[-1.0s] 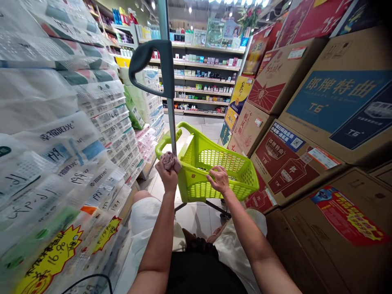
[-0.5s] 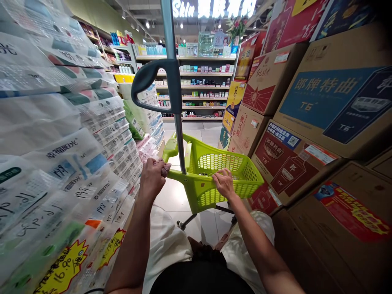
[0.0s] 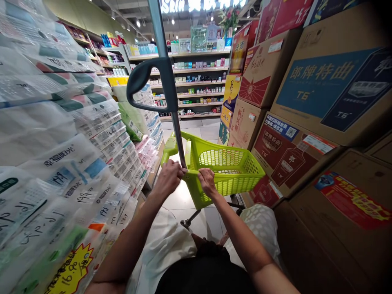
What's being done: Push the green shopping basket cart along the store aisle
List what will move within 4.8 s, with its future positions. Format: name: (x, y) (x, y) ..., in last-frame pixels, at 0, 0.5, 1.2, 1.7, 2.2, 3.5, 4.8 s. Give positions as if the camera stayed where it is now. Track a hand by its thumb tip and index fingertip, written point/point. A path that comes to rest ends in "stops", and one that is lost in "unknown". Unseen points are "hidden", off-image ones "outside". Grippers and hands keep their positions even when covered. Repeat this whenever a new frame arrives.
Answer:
green shopping cart: (211, 170) (211, 168) (213, 169) (213, 167) (213, 168) (205, 162) (200, 165)
pinkish cleaning cloth: (183, 171) (170, 162) (181, 173) (174, 177) hidden (182, 182) (203, 198)
left hand: (174, 173)/(178, 171) (170, 166)/(173, 165) (179, 174)/(179, 169) (175, 175)/(166, 174) unknown
right hand: (199, 173)/(197, 174) (198, 174)/(197, 173) (200, 174)/(200, 175) (200, 176)/(200, 175) (201, 176)/(201, 175) (216, 169)/(217, 176) (221, 167)/(221, 174)

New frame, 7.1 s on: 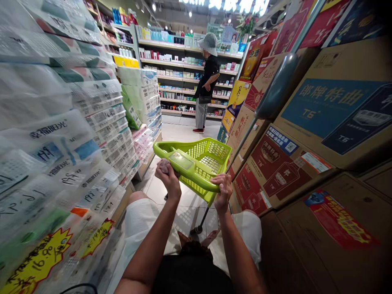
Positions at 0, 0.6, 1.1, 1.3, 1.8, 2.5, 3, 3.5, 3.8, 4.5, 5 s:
pinkish cleaning cloth: (164, 167) (168, 167) (168, 154) (182, 165) (180, 157) (187, 163) (193, 167) (150, 167) (173, 165) (177, 160) (181, 156)
left hand: (172, 168)/(167, 167) (174, 169)/(169, 164) (173, 160)/(174, 152) (184, 166)/(186, 159) (185, 159)/(187, 155) (198, 162)/(191, 166) (200, 168)/(200, 167) (176, 160)/(174, 157) (185, 171)/(182, 164) (182, 160)/(177, 159) (184, 155)/(178, 159)
right hand: (223, 185)/(211, 186) (221, 184)/(209, 186) (218, 184)/(209, 185) (218, 184)/(209, 185) (218, 182)/(208, 184) (217, 180)/(208, 183) (223, 179)/(215, 183) (224, 172)/(220, 176) (217, 169)/(213, 174) (221, 167)/(219, 173) (221, 165)/(220, 171)

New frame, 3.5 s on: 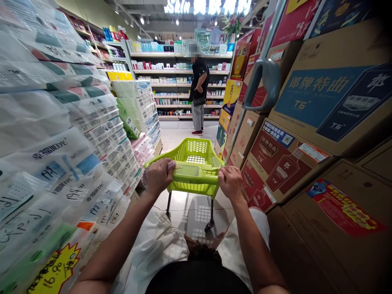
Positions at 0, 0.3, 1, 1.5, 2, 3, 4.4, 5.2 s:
green shopping cart: (193, 167) (194, 164) (197, 164) (195, 164) (196, 164) (197, 163) stops
pinkish cleaning cloth: (149, 174) (171, 169) (176, 164) (179, 160) (174, 168) (161, 174) (188, 171) (193, 169)
left hand: (173, 164)/(172, 162) (184, 174)/(181, 167) (179, 163)/(176, 163) (182, 158)/(177, 163) (179, 170)/(175, 166) (170, 174)/(164, 173) (189, 171)/(187, 170) (193, 169)/(192, 167)
right hand: (222, 171)/(219, 176) (215, 169)/(212, 174) (220, 167)/(218, 172) (220, 165)/(219, 171) (222, 166)/(220, 172) (231, 164)/(228, 169) (211, 169)/(208, 173) (220, 173)/(215, 176)

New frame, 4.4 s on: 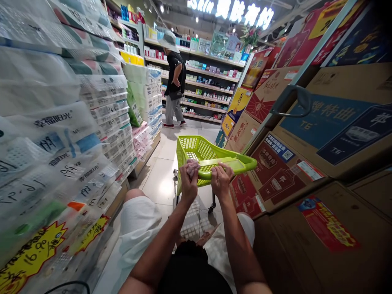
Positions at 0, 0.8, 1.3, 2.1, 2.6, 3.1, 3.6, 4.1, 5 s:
pinkish cleaning cloth: (191, 167) (195, 166) (193, 163) (191, 178) (194, 188) (185, 176) (184, 168) (181, 178) (185, 176)
left hand: (192, 168)/(189, 166) (196, 167)/(195, 164) (200, 167)/(200, 168) (198, 183)/(193, 180) (199, 185)/(194, 181) (191, 175)/(187, 174) (186, 168)/(186, 168) (186, 173)/(185, 174) (187, 176)/(184, 173)
right hand: (213, 169)/(209, 173) (222, 174)/(216, 177) (226, 176)/(217, 178) (228, 177)/(217, 178) (229, 177)/(218, 179) (228, 177)/(218, 178) (227, 177)/(218, 179) (229, 178)/(221, 180) (231, 179)/(223, 181)

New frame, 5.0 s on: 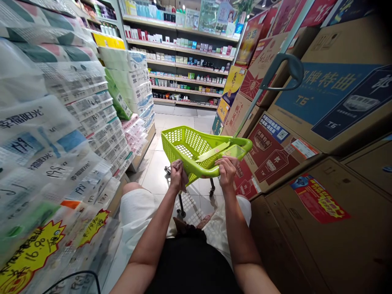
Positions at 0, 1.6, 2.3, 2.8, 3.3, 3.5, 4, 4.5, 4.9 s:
green shopping cart: (196, 153) (197, 152) (198, 155) (196, 157) (192, 157) (192, 160) (191, 159) (190, 155) (190, 155)
pinkish cleaning cloth: (179, 168) hidden (185, 162) (210, 167) (202, 167) (185, 162) (178, 168) (173, 162) (174, 161)
right hand: (222, 166)/(215, 170) (221, 165)/(215, 169) (231, 166)/(223, 172) (232, 164)/(225, 170) (219, 165)/(217, 170) (223, 164)/(220, 173) (223, 162)/(221, 171) (215, 163)/(215, 171) (213, 164)/(214, 171)

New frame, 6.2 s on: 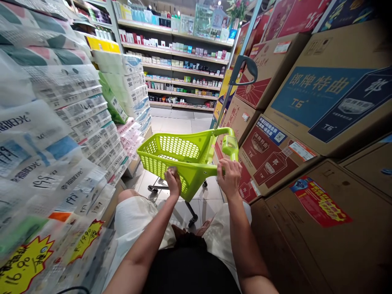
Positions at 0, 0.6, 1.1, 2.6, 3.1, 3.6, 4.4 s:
pinkish cleaning cloth: (172, 171) (163, 167) (180, 172) (175, 183) hidden hidden (195, 169)
left hand: (174, 171)/(172, 170) (171, 171)/(170, 169) (184, 171)/(181, 169) (180, 180)/(177, 178) unknown
right hand: (220, 166)/(218, 165) (222, 170)/(217, 164) (219, 170)/(215, 167) (217, 174)/(212, 167) (217, 175)/(212, 168) (218, 176)/(212, 169) (224, 177)/(215, 169)

